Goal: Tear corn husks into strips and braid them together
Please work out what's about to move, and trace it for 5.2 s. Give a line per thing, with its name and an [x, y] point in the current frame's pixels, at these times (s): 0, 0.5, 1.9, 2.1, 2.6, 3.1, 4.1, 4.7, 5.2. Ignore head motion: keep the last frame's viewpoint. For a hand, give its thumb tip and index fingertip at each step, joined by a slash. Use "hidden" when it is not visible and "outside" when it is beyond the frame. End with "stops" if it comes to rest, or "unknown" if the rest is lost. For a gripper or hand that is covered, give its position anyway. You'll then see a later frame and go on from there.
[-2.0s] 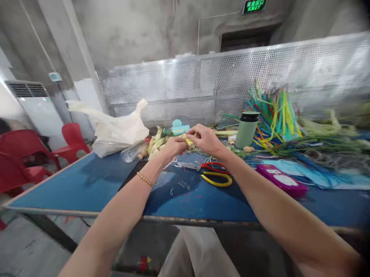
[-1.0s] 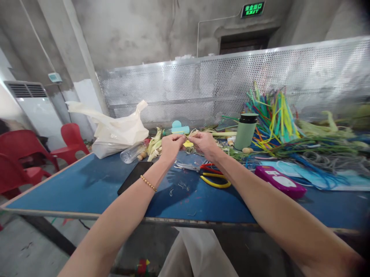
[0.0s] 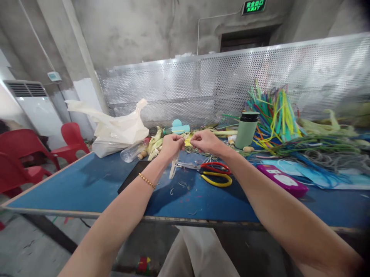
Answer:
left hand: [186, 140]/[186, 143] [189, 145]/[188, 148] [193, 156]/[190, 156] [194, 155]/[192, 156] [190, 150]/[189, 150] [190, 150]/[190, 151] [190, 149]/[189, 149] [191, 150]/[191, 147] [191, 148]/[189, 144]
right hand: [191, 144]/[192, 145] [194, 141]/[192, 144] [190, 146]/[189, 149] [190, 147]/[191, 148] [195, 148]/[200, 153] [194, 141]/[193, 142] [193, 146]/[195, 151] [194, 148]/[195, 154] [192, 148]/[192, 149]

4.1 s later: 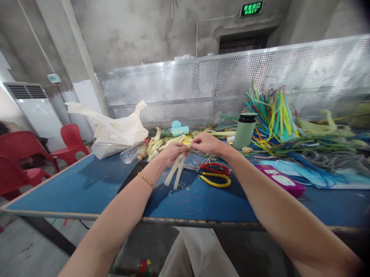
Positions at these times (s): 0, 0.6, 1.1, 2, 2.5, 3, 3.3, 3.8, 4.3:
left hand: [189, 150]/[188, 150] [190, 150]/[190, 148] [190, 148]/[188, 145] [183, 145]/[180, 143] [183, 145]/[181, 143] [185, 143]/[183, 143] [183, 143]/[182, 144] [187, 143]/[183, 142] [186, 144]/[184, 143]
right hand: [192, 147]/[194, 152] [193, 149]/[194, 155] [191, 149]/[191, 150] [190, 149]/[186, 150] [190, 149]/[189, 150] stops

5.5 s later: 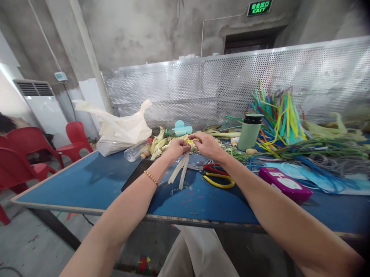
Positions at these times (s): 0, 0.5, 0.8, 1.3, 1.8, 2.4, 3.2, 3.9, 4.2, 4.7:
left hand: [192, 148]/[190, 150] [192, 147]/[190, 148] [189, 148]/[188, 147] [193, 150]/[190, 144] [189, 148]/[189, 140] [188, 147]/[188, 152] [190, 150]/[189, 154] [190, 150]/[190, 152] [186, 151]/[186, 153] [181, 154]/[183, 156]
right hand: [195, 141]/[188, 140] [194, 147]/[192, 147] [191, 148]/[189, 149] [193, 147]/[192, 150] [193, 146]/[194, 151] [192, 146]/[191, 149] [193, 147]/[198, 151] [190, 148]/[197, 153] [192, 148]/[197, 154] [198, 150]/[196, 151]

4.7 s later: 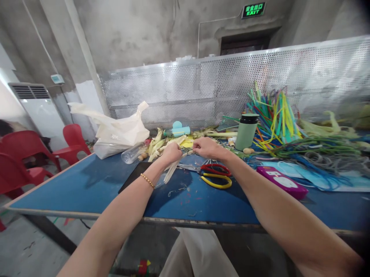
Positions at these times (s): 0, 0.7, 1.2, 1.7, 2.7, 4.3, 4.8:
pale corn husk strip bundle: [176, 162] [180, 162] [177, 162] [181, 162] [177, 155] [176, 154] [174, 154]
red and yellow handled scissors: [206, 172] [206, 172] [206, 172] [206, 172] [206, 172] hidden [203, 155]
left hand: [178, 154]/[181, 157] [187, 150]/[186, 151] [185, 149]/[184, 151] [189, 146]/[188, 153] [187, 151]/[186, 152] [180, 145]/[178, 142] [175, 146]/[174, 143]
right hand: [195, 150]/[194, 152] [192, 149]/[193, 153] [193, 149]/[192, 153] [193, 148]/[191, 150] [192, 140]/[188, 139] unknown

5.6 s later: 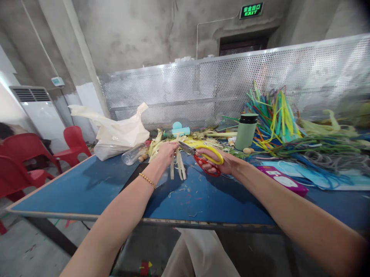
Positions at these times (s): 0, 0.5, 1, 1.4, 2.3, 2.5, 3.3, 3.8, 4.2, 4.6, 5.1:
pale corn husk strip bundle: [178, 156] [180, 157] [181, 155] [185, 155] [195, 145] [194, 145] [193, 146] [196, 142] [196, 137] [196, 136] [189, 141]
red and yellow handled scissors: [200, 155] [199, 156] [201, 166] [202, 171] stops
left hand: [180, 147]/[178, 144] [183, 148]/[180, 146] [183, 145]/[183, 143] [188, 147]/[186, 145] [198, 142]/[195, 151] [197, 144]/[199, 148] [193, 151]/[194, 155] [194, 151]/[194, 152] [194, 150]/[190, 153] [194, 148]/[192, 150] [190, 145]/[187, 149]
right hand: [196, 150]/[200, 158] [194, 152]/[200, 158] [199, 166]/[200, 163] [201, 172]/[202, 171] [195, 138]/[198, 139] [193, 139]/[196, 140] [191, 142]/[194, 149] [194, 139]/[197, 144] [193, 139]/[197, 140] [193, 139]/[195, 140] [195, 136]/[190, 148]

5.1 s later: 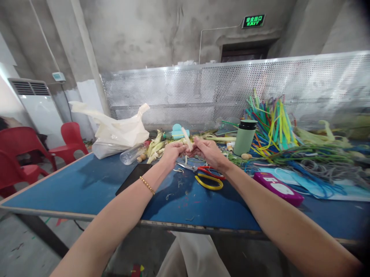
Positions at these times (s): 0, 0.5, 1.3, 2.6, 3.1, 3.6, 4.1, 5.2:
pale corn husk strip bundle: [189, 144] [192, 146] [194, 150] [173, 148] [174, 149] [176, 152] [177, 151] [180, 148]
red and yellow handled scissors: [202, 174] [202, 174] [202, 174] [201, 164] [202, 149] [200, 151] [201, 151] [206, 169]
left hand: [190, 148]/[187, 151] [189, 147]/[187, 147] [192, 152]/[192, 155] [174, 142]/[173, 142] [175, 144]/[175, 143] [179, 146]/[180, 146] [180, 146]/[179, 146] [180, 144]/[178, 141]
right hand: [196, 139]/[190, 150] [193, 141]/[197, 154] [192, 146]/[190, 143] [203, 170]/[198, 167] [198, 154]/[201, 143] [197, 154]/[198, 143] [198, 154]/[198, 145] [204, 174]/[199, 168]

